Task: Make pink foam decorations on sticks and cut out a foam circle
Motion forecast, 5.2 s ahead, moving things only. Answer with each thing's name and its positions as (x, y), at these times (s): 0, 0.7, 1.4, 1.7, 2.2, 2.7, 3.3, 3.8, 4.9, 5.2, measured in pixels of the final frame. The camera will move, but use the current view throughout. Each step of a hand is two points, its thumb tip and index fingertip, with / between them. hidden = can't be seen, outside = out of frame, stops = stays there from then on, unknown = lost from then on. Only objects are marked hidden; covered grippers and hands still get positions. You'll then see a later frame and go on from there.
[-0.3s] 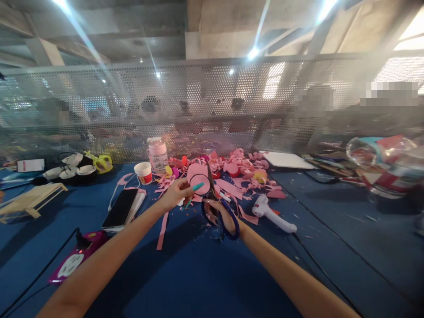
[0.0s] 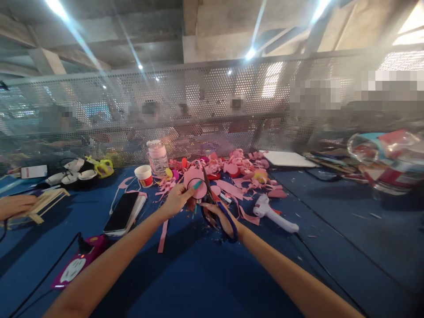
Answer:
left hand: (199, 187)/(194, 202) (198, 185)/(185, 202) (196, 187)/(185, 200) (197, 187)/(183, 199) (197, 188)/(183, 197) (195, 187)/(182, 198) (199, 190)/(195, 195) (200, 190)/(190, 202) (199, 190)/(183, 202) (198, 191)/(183, 200)
right hand: (205, 202)/(211, 218) (203, 202)/(209, 207) (202, 204)/(207, 207) (201, 204)/(207, 207) (201, 205)/(207, 208) (201, 206)/(208, 210) (205, 202)/(208, 215) (203, 202)/(208, 209) stops

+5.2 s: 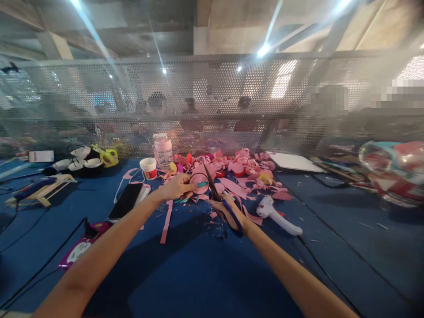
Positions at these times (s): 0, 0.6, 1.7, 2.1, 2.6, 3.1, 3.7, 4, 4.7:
left hand: (204, 187)/(189, 194) (203, 188)/(191, 193) (200, 191)/(186, 197) (200, 191)/(185, 198) (201, 185)/(198, 185) (206, 184)/(203, 185) (205, 179)/(198, 190) stops
right hand: (207, 200)/(213, 207) (206, 201)/(210, 207) (205, 204)/(205, 207) (205, 204)/(205, 209) (207, 201)/(214, 212) (209, 198)/(214, 214) (208, 197)/(213, 206) stops

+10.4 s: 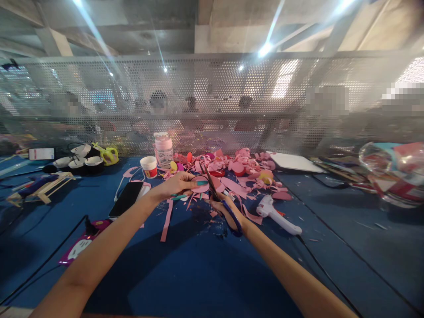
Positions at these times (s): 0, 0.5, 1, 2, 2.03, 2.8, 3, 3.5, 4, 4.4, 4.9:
pink foam circle: (200, 185) (200, 185) (198, 186) (197, 187) (197, 187) (198, 187) (201, 185) (207, 179) (205, 181) stops
left hand: (203, 184)/(193, 190) (201, 184)/(192, 190) (199, 187)/(193, 191) (198, 188)/(186, 192) (198, 189)/(186, 192) (198, 185)/(191, 191) (197, 179)/(195, 187) (206, 177)/(204, 179) (210, 182)/(204, 184) stops

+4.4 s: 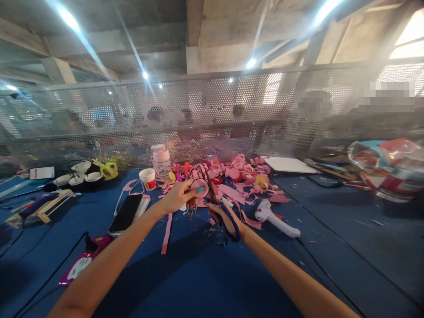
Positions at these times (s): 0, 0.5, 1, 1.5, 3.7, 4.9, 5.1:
pink foam circle: (199, 188) (199, 188) (198, 189) (198, 189) (195, 188) (191, 190) (190, 190)
left hand: (202, 190)/(198, 194) (201, 191)/(200, 192) (200, 191)/(199, 193) (199, 190)/(200, 189) (197, 188)/(196, 190) (191, 190)/(190, 193) (191, 190)/(188, 193)

